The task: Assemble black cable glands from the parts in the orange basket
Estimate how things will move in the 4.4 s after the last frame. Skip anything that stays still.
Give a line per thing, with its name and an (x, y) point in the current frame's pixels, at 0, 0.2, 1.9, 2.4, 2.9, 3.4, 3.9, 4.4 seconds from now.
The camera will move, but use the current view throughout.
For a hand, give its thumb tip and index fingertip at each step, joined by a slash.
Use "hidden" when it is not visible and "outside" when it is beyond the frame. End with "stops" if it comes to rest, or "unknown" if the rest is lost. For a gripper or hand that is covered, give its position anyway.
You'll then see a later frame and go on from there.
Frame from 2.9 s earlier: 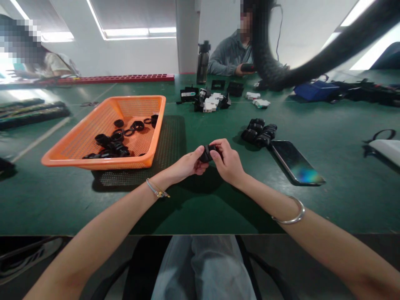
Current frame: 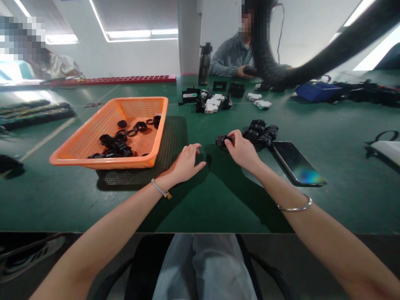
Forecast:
black cable gland: (224, 141) (240, 137) (249, 141) stops
black cable gland: (122, 124) (122, 124) (122, 124) (122, 124) (122, 126) (189, 118) (205, 151) (206, 150)
left hand: (203, 163)/(202, 150) (204, 165)/(203, 155) (111, 132)/(112, 129) unknown
right hand: (225, 141)/(226, 139) (240, 141)/(240, 136) (216, 156)/(217, 156) (216, 156)/(216, 156) (216, 156)/(216, 156) (208, 147)/(207, 151) (208, 153)/(202, 143) (211, 153)/(205, 144)

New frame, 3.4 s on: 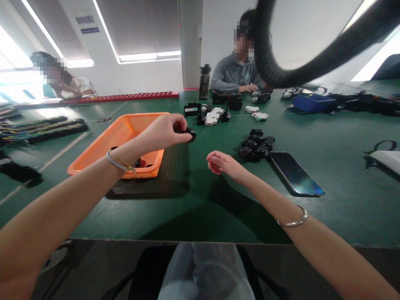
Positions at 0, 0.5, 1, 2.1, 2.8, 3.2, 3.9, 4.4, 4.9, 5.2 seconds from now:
black cable gland: (188, 133) (204, 162) (205, 161) stops
left hand: (189, 137)/(184, 135) (206, 172)/(203, 160) (203, 164)/(202, 155) (206, 167)/(201, 158) (207, 167)/(202, 158) (207, 166)/(203, 158) (206, 167)/(202, 158) (206, 167)/(203, 154) (203, 161)/(200, 158) (201, 157)/(202, 157)
right hand: (208, 158)/(207, 162) (209, 163)/(202, 154) (211, 164)/(205, 155) (209, 168)/(208, 155) (209, 167)/(206, 159) (209, 165)/(207, 154) stops

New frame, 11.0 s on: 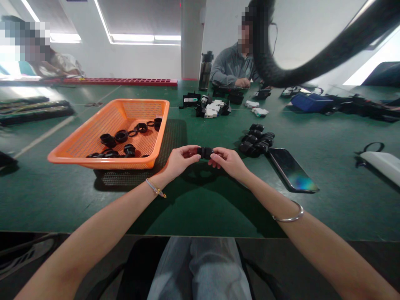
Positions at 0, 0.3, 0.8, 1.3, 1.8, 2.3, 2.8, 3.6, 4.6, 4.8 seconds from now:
right hand: (209, 156)/(208, 157) (208, 153)/(211, 162) (213, 149)/(211, 167) (210, 157)/(210, 148) (210, 158)/(209, 153) (211, 153)/(211, 161) (215, 149)/(212, 167) (210, 159)/(209, 149) (209, 155)/(209, 154) (210, 155)/(210, 156)

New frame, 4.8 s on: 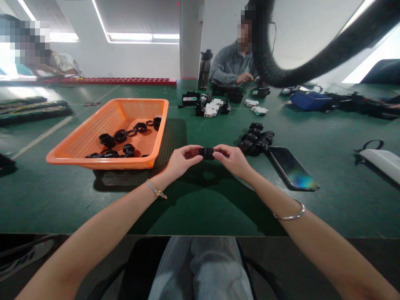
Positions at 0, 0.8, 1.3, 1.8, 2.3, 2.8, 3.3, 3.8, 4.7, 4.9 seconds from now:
left hand: (203, 159)/(202, 150) (204, 158)/(202, 151) (203, 151)/(201, 154) (205, 156)/(197, 155) (203, 161)/(201, 156) (203, 158)/(201, 156) (207, 167)/(203, 156) (204, 159)/(202, 152) (205, 167)/(202, 158) (205, 168)/(202, 158)
right hand: (210, 154)/(209, 156) (215, 147)/(210, 161) (207, 160)/(205, 149) (207, 158)/(203, 149) (208, 158)/(204, 152) (205, 161)/(202, 151) (207, 157)/(202, 158) (205, 159)/(203, 151) (205, 159)/(206, 165) (205, 158)/(208, 166)

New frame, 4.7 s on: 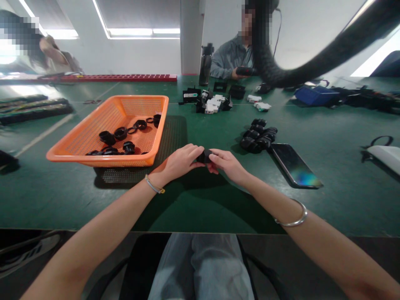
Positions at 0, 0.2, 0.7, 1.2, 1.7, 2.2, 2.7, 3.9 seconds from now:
black cable gland: (204, 157) (205, 157) (204, 151) (205, 152) (204, 152) (223, 145) (257, 130) hidden
left hand: (205, 164)/(202, 155) (205, 165)/(203, 155) (204, 158)/(202, 153) (206, 159)/(204, 151) (205, 160)/(202, 151) (202, 160)/(200, 151) (202, 164)/(203, 159) (161, 126)/(163, 128)
right hand: (206, 156)/(206, 162) (205, 155)/(209, 163) (205, 158)/(202, 150) (207, 154)/(203, 154) (205, 156)/(202, 151) (219, 149)/(219, 138) (251, 131)/(254, 126) (236, 135)/(233, 128)

